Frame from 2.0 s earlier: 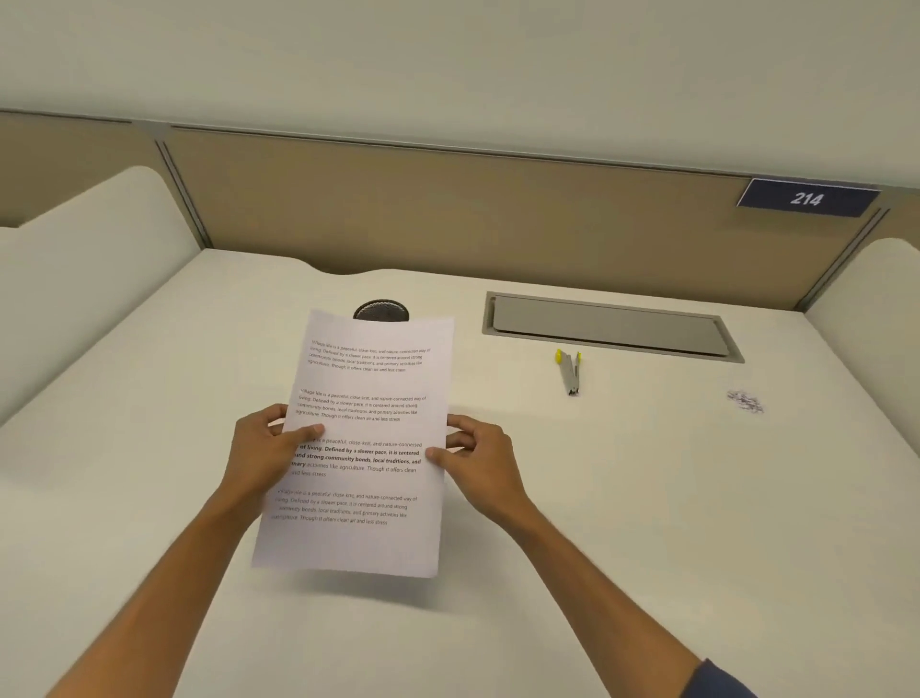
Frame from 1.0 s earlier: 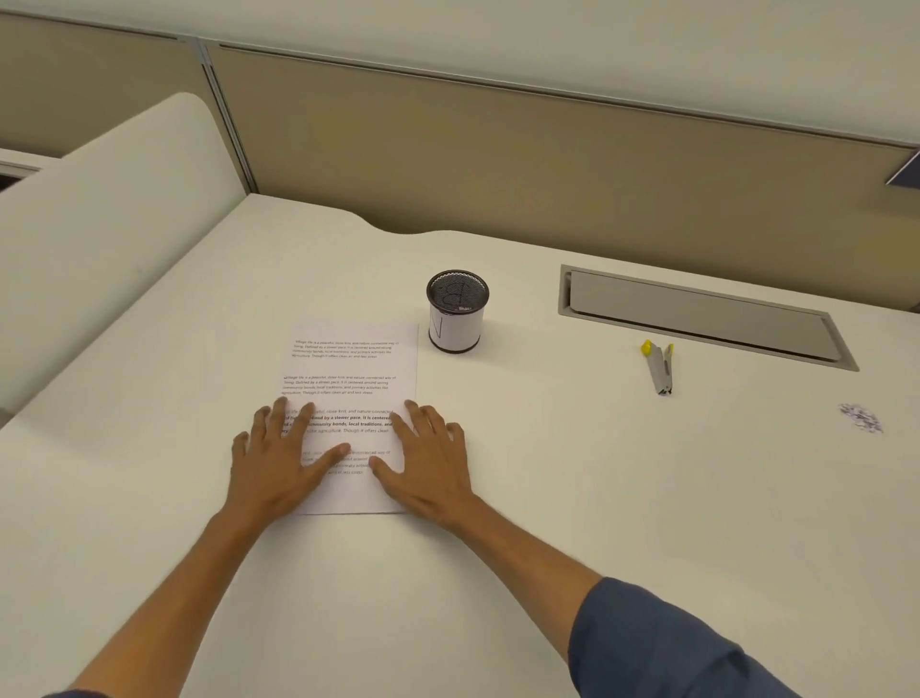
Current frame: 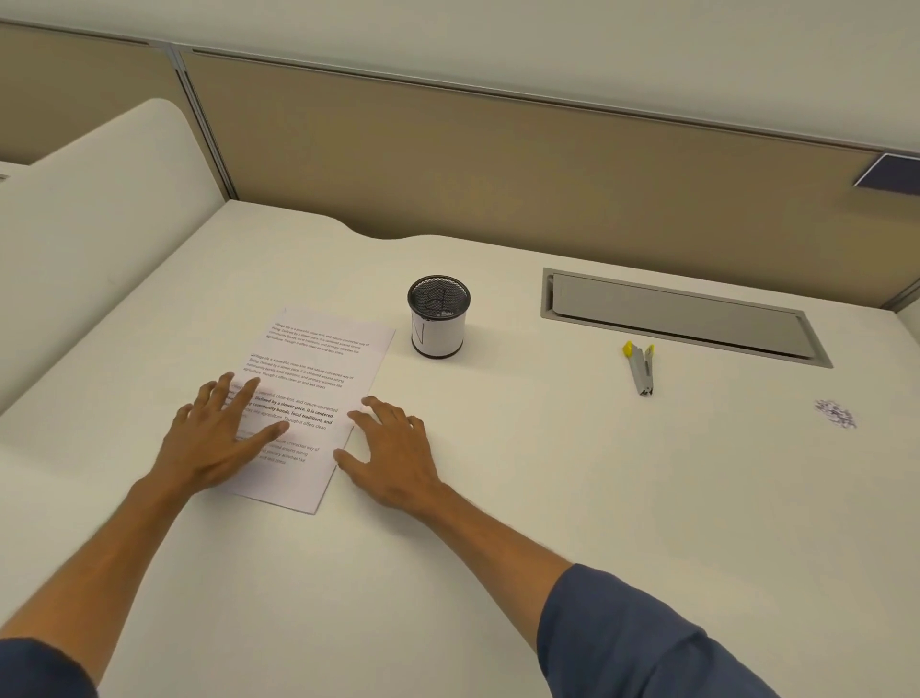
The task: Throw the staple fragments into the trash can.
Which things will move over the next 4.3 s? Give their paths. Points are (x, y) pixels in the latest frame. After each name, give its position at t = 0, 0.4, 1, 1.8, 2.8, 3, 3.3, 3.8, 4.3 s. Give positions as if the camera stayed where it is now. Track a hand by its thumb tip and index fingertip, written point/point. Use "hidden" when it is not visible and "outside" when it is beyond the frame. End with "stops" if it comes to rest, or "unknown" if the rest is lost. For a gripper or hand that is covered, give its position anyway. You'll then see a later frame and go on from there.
printed paper sheets: (299, 403) (291, 385) stops
first pinch of staple fragments: (835, 413) (835, 413) (835, 413) (835, 413) (835, 413) (835, 413) (835, 409) (821, 409) (844, 369)
left hand: (280, 421)/(251, 380) (382, 421)/(374, 404) (602, 485)/(572, 449) (651, 464)/(615, 420) (610, 453)/(579, 411) (610, 453)/(580, 412) (611, 454)/(581, 412) (610, 454)/(580, 413) (599, 454)/(570, 409)
right hand: (342, 450)/(355, 412) (478, 435)/(470, 425) (722, 453)/(709, 443) (705, 422)/(693, 426) (844, 408)/(843, 394) (827, 407)/(825, 398) (830, 416)/(830, 395) (826, 407)/(823, 415) (849, 367)/(838, 365)

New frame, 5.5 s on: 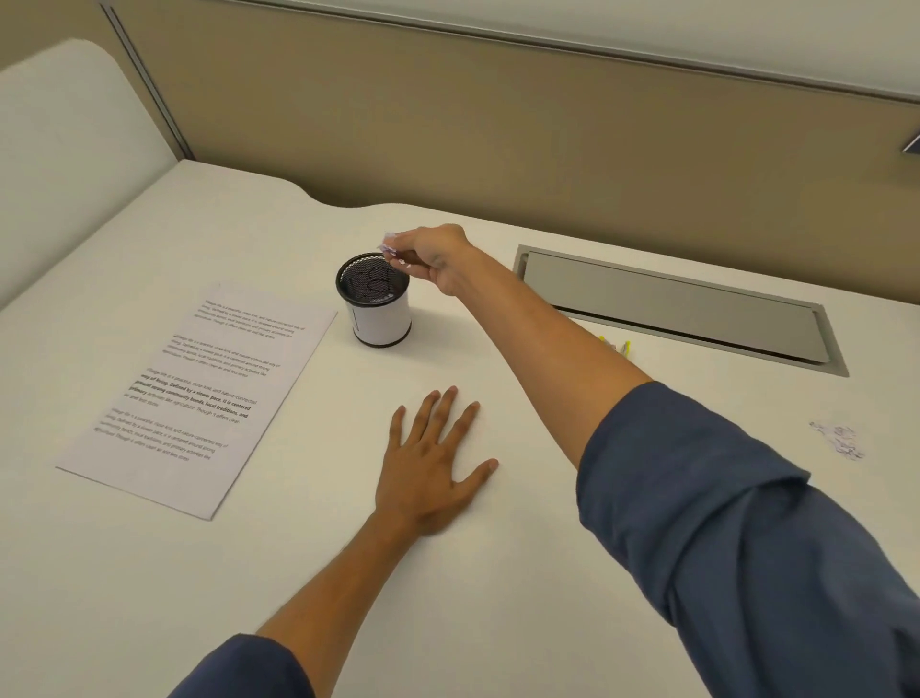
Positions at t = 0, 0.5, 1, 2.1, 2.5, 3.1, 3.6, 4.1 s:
second pinch of staple fragments: (839, 438) (839, 438) (839, 438) (839, 438) (839, 438) (856, 440) (840, 438) (862, 423)
left hand: (489, 456)/(473, 397) (487, 454)/(471, 395) (488, 455)/(468, 394) (511, 461)/(474, 403) stops
right hand: (384, 246)/(388, 246) (379, 264)/(371, 265) (380, 285)/(361, 276) (826, 403)/(812, 398) (824, 423)/(820, 416) (848, 453)/(845, 423) (864, 440)/(841, 446) (860, 415)/(855, 411)

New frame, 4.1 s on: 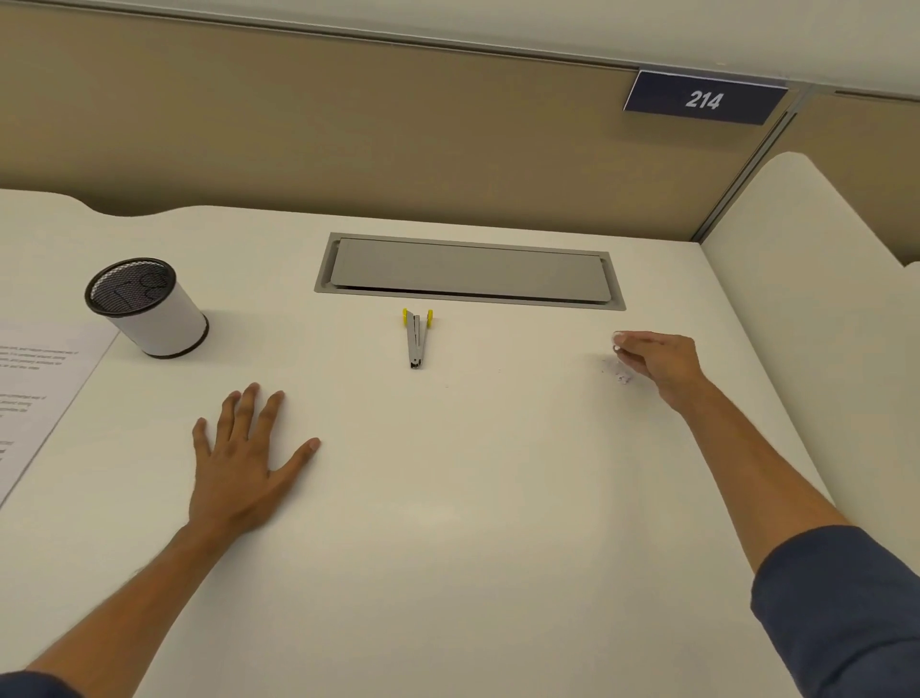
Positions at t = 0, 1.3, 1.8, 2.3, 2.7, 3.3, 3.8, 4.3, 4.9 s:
second pinch of staple fragments: (617, 347) (118, 273) hidden hidden hidden hidden hidden hidden hidden
left hand: (306, 442)/(275, 396) (252, 441)/(233, 387) (250, 442)/(230, 384) (242, 441)/(228, 386) (242, 442)/(229, 387) (251, 444)/(240, 390) stops
right hand: (614, 340)/(613, 338) (134, 271)/(128, 279) (129, 276)/(121, 277) (119, 287)/(105, 282) (120, 286)/(123, 291) (267, 289)/(264, 283) (459, 383)/(453, 384) (458, 381)/(457, 386) (510, 371)/(504, 375)

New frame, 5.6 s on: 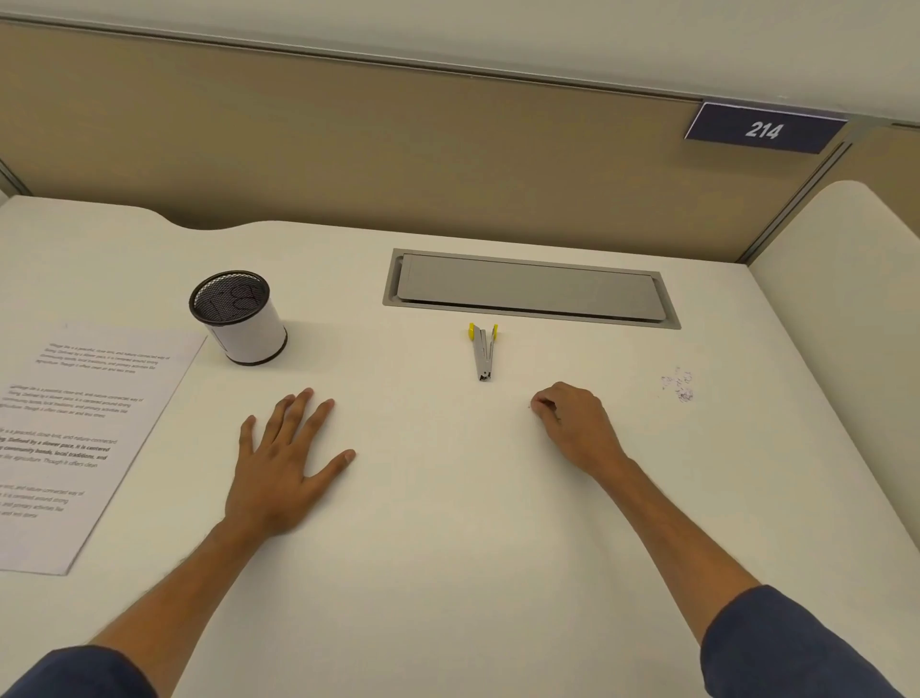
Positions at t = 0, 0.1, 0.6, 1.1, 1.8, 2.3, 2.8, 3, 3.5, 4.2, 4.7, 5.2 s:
left hand: (342, 451)/(327, 400) (342, 451)/(327, 400) (342, 450)/(325, 399) (342, 451)/(327, 400) (340, 448)/(322, 397) (341, 449)/(323, 397) (342, 452)/(327, 401) (342, 452)/(321, 411) (427, 456)/(411, 420) (438, 445)/(420, 401) stops
right hand: (540, 401)/(536, 408) (538, 402)/(535, 408) (550, 406)/(538, 413) (543, 401)/(533, 404) (256, 278)/(253, 289) (251, 281)/(243, 283) (426, 357)/(422, 354) (500, 401)/(501, 399) (519, 459)/(524, 403) (616, 408)/(642, 372) (649, 384)/(689, 359) (662, 393)/(699, 370)

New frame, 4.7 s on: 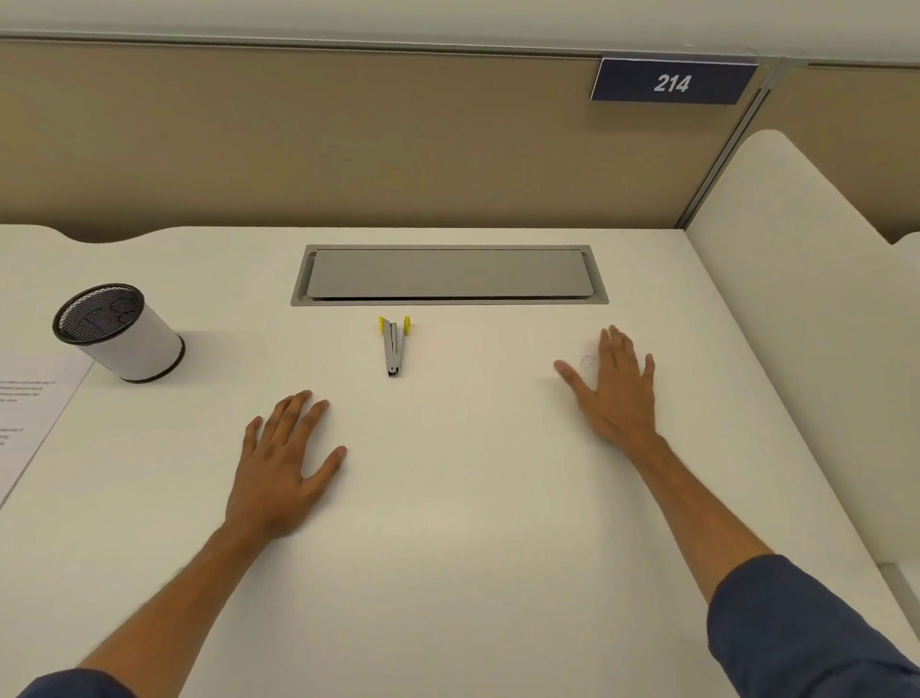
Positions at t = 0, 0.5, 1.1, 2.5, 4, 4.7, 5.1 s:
third pinch of staple fragments: (591, 364) (591, 364) (591, 364) (582, 369) (148, 262) (71, 304) (91, 318)
left hand: (335, 450)/(322, 403) (335, 450)/(322, 404) (335, 449)/(322, 405) (334, 449)/(321, 405) (236, 456)/(236, 404) stops
right hand: (562, 365)/(609, 335) (573, 374)/(619, 345) (586, 370)/(642, 348) (592, 370)/(582, 381) (170, 257)/(162, 256) (87, 293)/(78, 297) (107, 293)/(92, 297)

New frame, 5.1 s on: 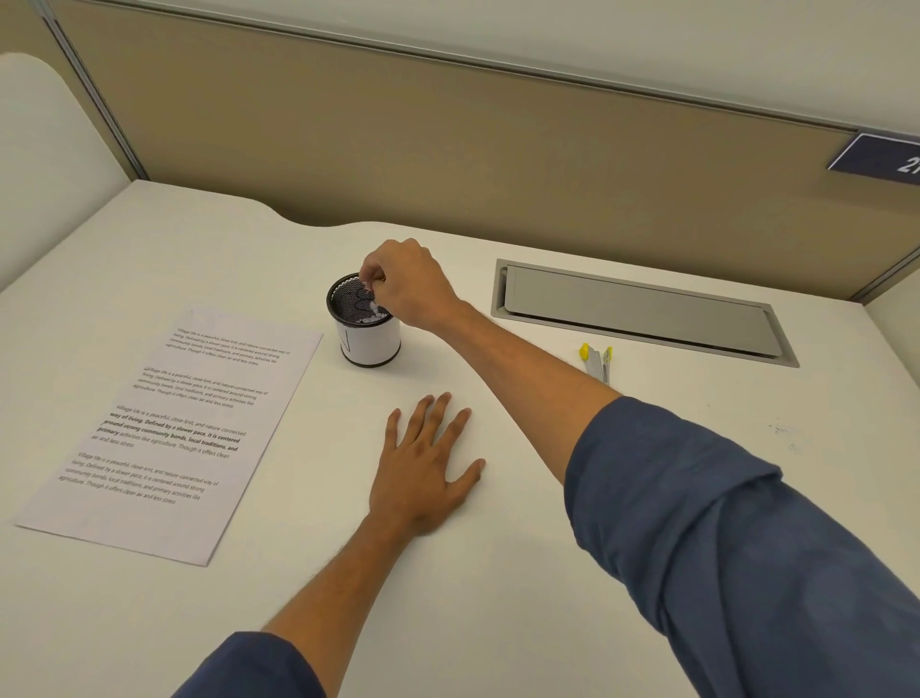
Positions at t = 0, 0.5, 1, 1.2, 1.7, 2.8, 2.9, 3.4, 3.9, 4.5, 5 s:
left hand: (476, 454)/(463, 402) (477, 456)/(462, 402) (479, 458)/(466, 405) (480, 461)/(466, 411) (514, 471)/(500, 424) (513, 469)/(501, 425) (513, 469)/(501, 425) (513, 469)/(501, 424) (513, 468)/(501, 424) (515, 471)/(501, 424) (495, 467)/(479, 416)
right hand: (384, 283)/(367, 284) (373, 291)/(362, 284) (438, 311)/(435, 307) (551, 344)/(541, 346) (751, 427)/(746, 420) (742, 412)/(732, 417) (745, 416)/(732, 421) (737, 408)/(725, 413) (731, 401)/(718, 409) (729, 405)/(718, 397) (568, 297)/(560, 309)

